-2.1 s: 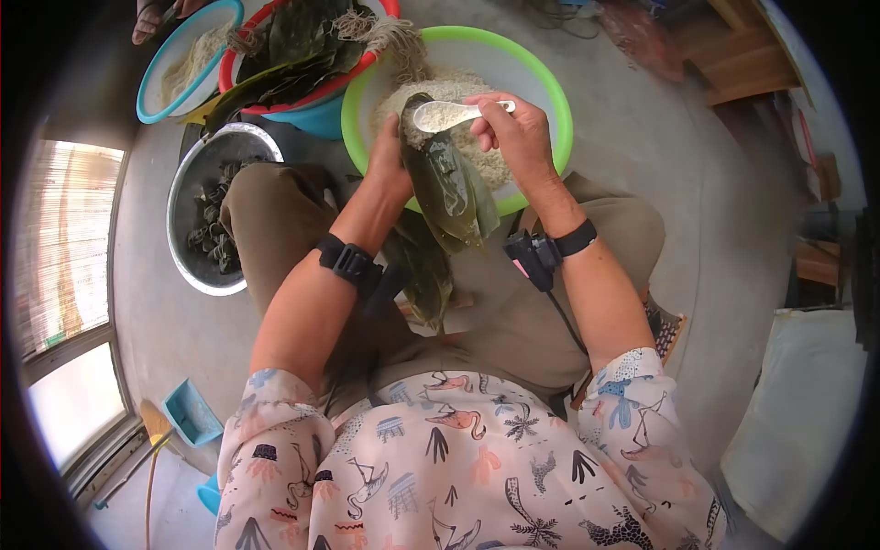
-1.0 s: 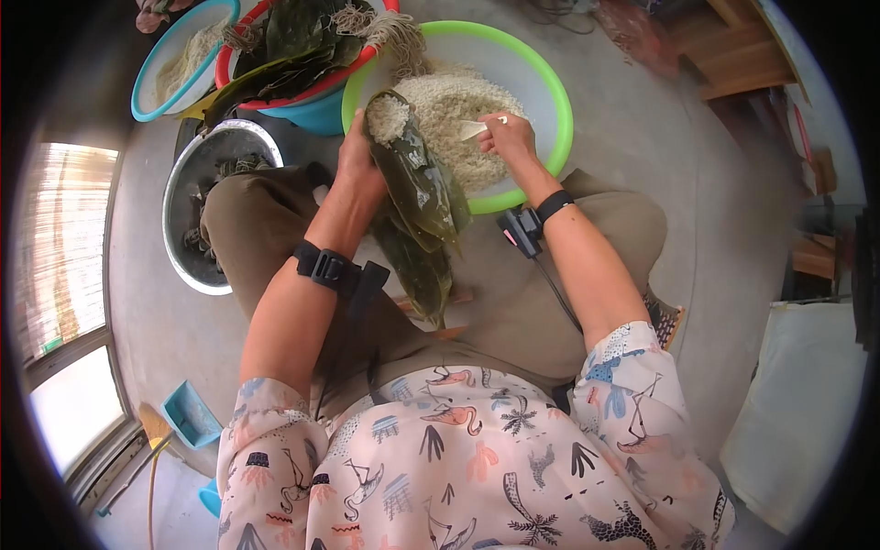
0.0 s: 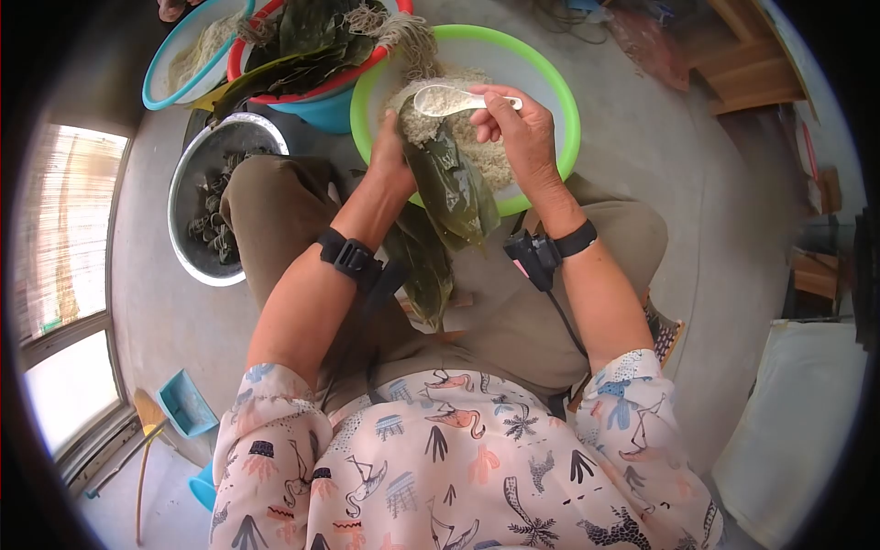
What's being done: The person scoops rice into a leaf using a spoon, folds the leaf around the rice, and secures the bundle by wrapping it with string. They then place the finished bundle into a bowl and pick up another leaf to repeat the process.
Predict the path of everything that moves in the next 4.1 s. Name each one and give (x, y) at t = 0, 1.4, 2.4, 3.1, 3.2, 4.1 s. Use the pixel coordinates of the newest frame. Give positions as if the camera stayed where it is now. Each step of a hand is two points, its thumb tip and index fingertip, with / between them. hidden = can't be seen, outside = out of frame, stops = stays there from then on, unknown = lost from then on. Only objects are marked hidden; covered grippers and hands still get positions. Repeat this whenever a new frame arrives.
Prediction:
green bamboo leaf wrapper: (445, 170) (445, 173) (424, 162) (439, 177) stops
left hand: (391, 109)/(431, 102) (404, 102)/(439, 99) (369, 112)/(408, 105) (388, 109)/(430, 105) (392, 110)/(433, 107) (409, 104)/(442, 106)

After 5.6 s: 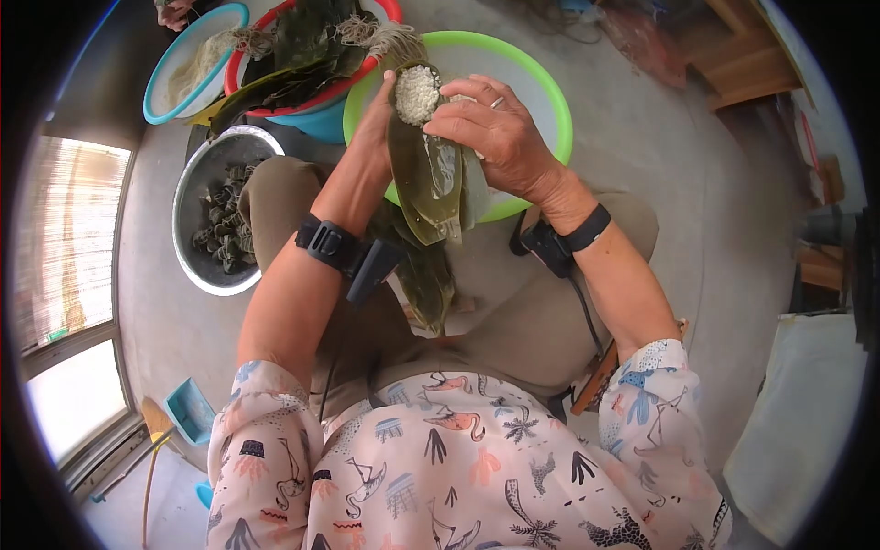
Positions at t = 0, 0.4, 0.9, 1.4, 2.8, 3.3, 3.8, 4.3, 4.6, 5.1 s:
green bamboo leaf wrapper: (426, 148) (424, 98) (440, 71) (442, 68) (412, 80) (413, 75) (409, 71) (411, 77) (411, 81) (415, 83)
left hand: (390, 72)/(435, 77) (392, 74)/(429, 76) (424, 74)/(441, 68) (427, 76)/(440, 67) (392, 75)/(417, 73) (404, 81)/(422, 87) (391, 79)/(409, 77) (394, 83)/(413, 82) (397, 88)/(417, 89) (401, 89)/(422, 91)
right hand: (462, 132)/(445, 130) (438, 120)/(439, 100) (439, 85)/(452, 73) (441, 83)/(459, 68) (424, 93)/(432, 70) (427, 95)/(433, 69) (419, 101)/(434, 75) (416, 101)/(431, 81) (420, 103)/(423, 89) (423, 109)/(426, 98)

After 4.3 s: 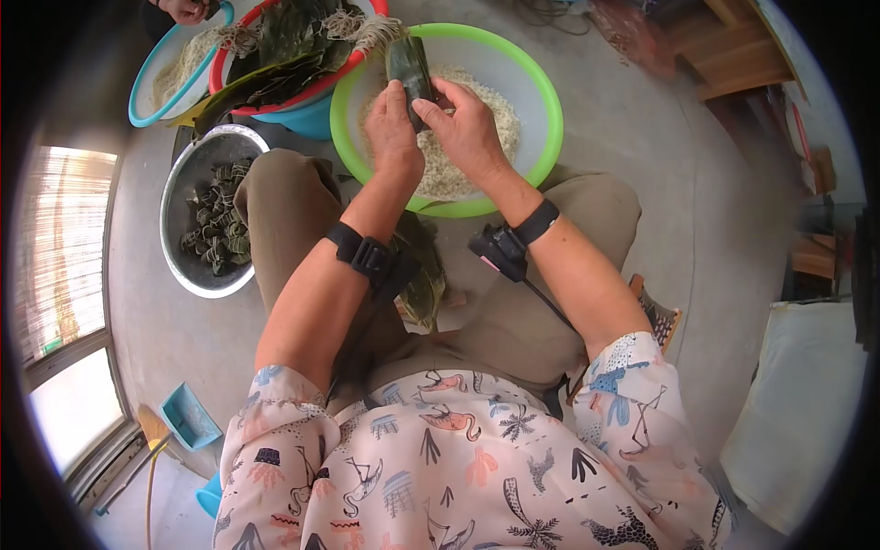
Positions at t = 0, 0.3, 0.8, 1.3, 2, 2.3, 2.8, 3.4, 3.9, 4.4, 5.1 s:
green bamboo leaf wrapper: (411, 78) (411, 83) (415, 85) (420, 85) (440, 89) (441, 88) (443, 90) (440, 93) (435, 114) (436, 121) (428, 112)
left hand: (393, 84)/(413, 83) (395, 90)/(416, 90) (400, 91)/(422, 92) (399, 86)/(419, 90) (422, 94)/(434, 92) (424, 92)/(429, 77) (426, 94)/(443, 107) (421, 94)/(437, 108) (416, 96)/(438, 111) (421, 95)/(446, 111) (408, 84)/(439, 98)
right hand: (417, 105)/(431, 83) (421, 108)/(423, 92) (424, 113)/(426, 100) (438, 95)/(436, 89) (439, 92)/(438, 101) (443, 92)/(438, 97) (445, 97)/(442, 100) (447, 98)/(441, 106) (469, 90)/(447, 65) (471, 92)/(455, 82) (456, 108)/(449, 105)

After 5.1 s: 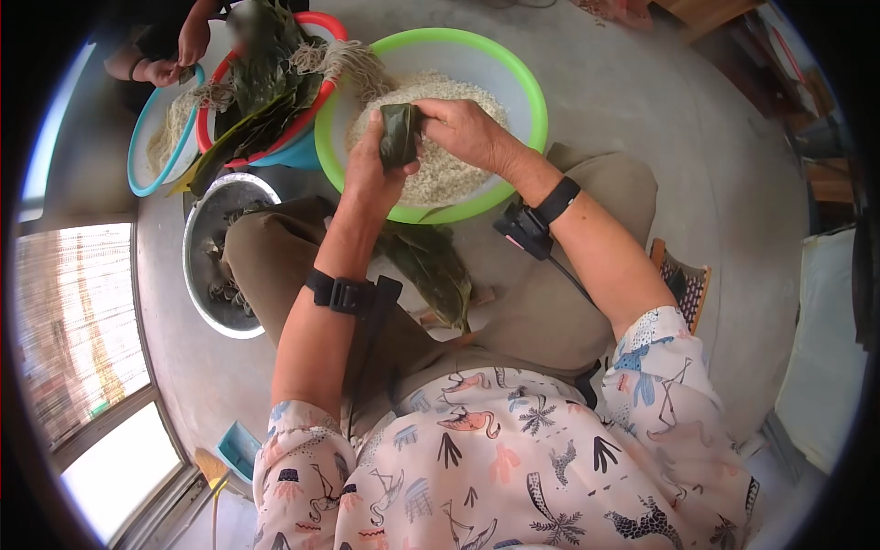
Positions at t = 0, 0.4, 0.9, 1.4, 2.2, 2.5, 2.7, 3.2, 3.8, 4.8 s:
green bamboo leaf wrapper: (399, 135) (402, 136) (404, 138) (400, 137) (387, 140) (365, 131) (352, 133) (341, 133) (350, 124) (374, 90)
length of white string: hidden hidden hidden hidden hidden hidden hidden hidden (407, 45) (414, 71)
left hand: (373, 112)/(407, 117) (376, 112)/(408, 117) (385, 114)/(406, 124) (377, 115)/(406, 120) (354, 122)/(386, 124) (333, 116)/(371, 121) (316, 119)/(359, 120) (307, 119)/(350, 120) (318, 109)/(353, 112) (347, 66)/(385, 69)
right hand: (424, 125)/(417, 123) (423, 127)/(425, 130) (405, 130)/(425, 144) (402, 121)/(405, 139) (390, 117)/(391, 118) (403, 61)/(405, 63) (391, 74)/(401, 76) (388, 74)/(394, 76) (456, 43)/(452, 46) (440, 89)/(441, 89)

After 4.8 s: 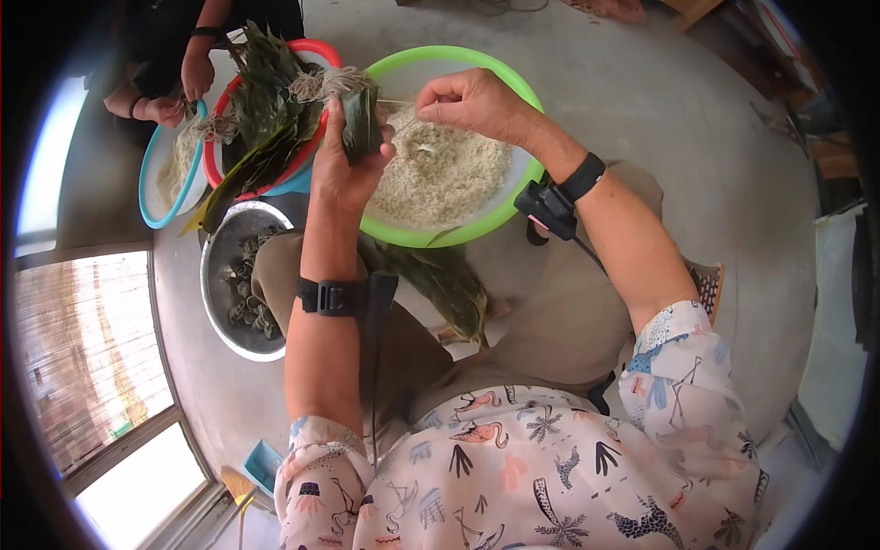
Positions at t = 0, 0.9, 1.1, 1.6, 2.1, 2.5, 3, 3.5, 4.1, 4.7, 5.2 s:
green bamboo leaf wrapper: (360, 124) (307, 161) (328, 154) (343, 156) (362, 154) (341, 155) (339, 150) (375, 154) (400, 169) (416, 165) (376, 153)
length of white string: (396, 102) (423, 111) (379, 169) (390, 127) (377, 141) (390, 128) (391, 119) (391, 133) (417, 169) (420, 158) (374, 139)
left hand: (332, 103)/(369, 102) (277, 144)/(312, 142) (300, 132)/(333, 138) (318, 132)/(349, 140) (337, 130)/(368, 138) (316, 137)/(345, 141) (310, 127)/(343, 131) (348, 126)/(383, 138) (389, 144)/(383, 165) (391, 141)/(408, 158) (347, 140)/(375, 144)
right hand: (422, 117)/(424, 117) (515, 74)/(516, 69) (431, 104)/(418, 93) (419, 116)/(421, 122) (406, 149)/(391, 133) (423, 126)/(428, 132) (425, 103)/(431, 107) (399, 129)/(400, 136) (430, 159)/(433, 154) (416, 138)/(420, 144) (393, 146)/(388, 144)

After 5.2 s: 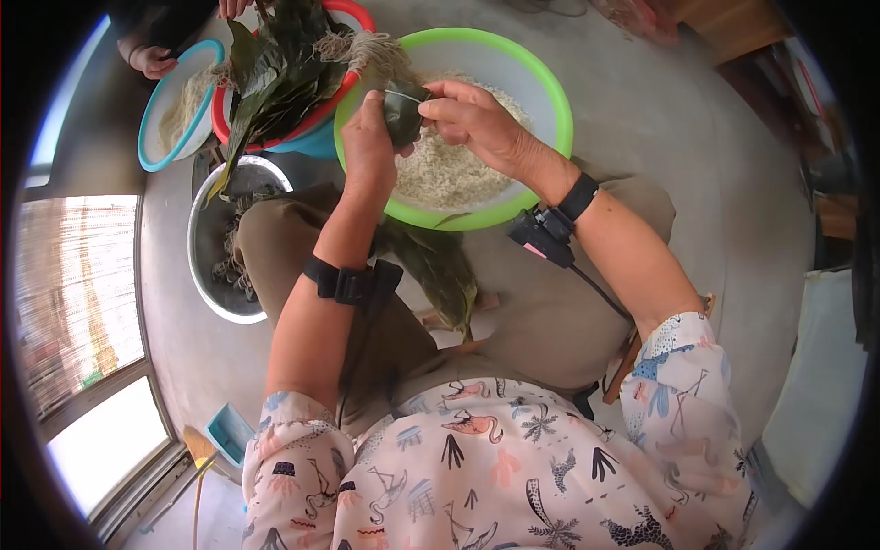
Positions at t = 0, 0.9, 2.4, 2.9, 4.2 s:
green bamboo leaf wrapper: (403, 113) (420, 95) (425, 97) (429, 90) (406, 90)
length of white string: (406, 96) (423, 78) (425, 82) (420, 78) (416, 97)
left hand: (374, 94)/(402, 104) (402, 97)/(421, 99) (415, 104)/(415, 96) (368, 74)/(405, 78) (401, 113)/(385, 97)
right hand: (426, 106)/(418, 104) (438, 83)/(430, 86) (435, 101)/(434, 111) (453, 81)/(452, 95) (443, 123)/(444, 121)

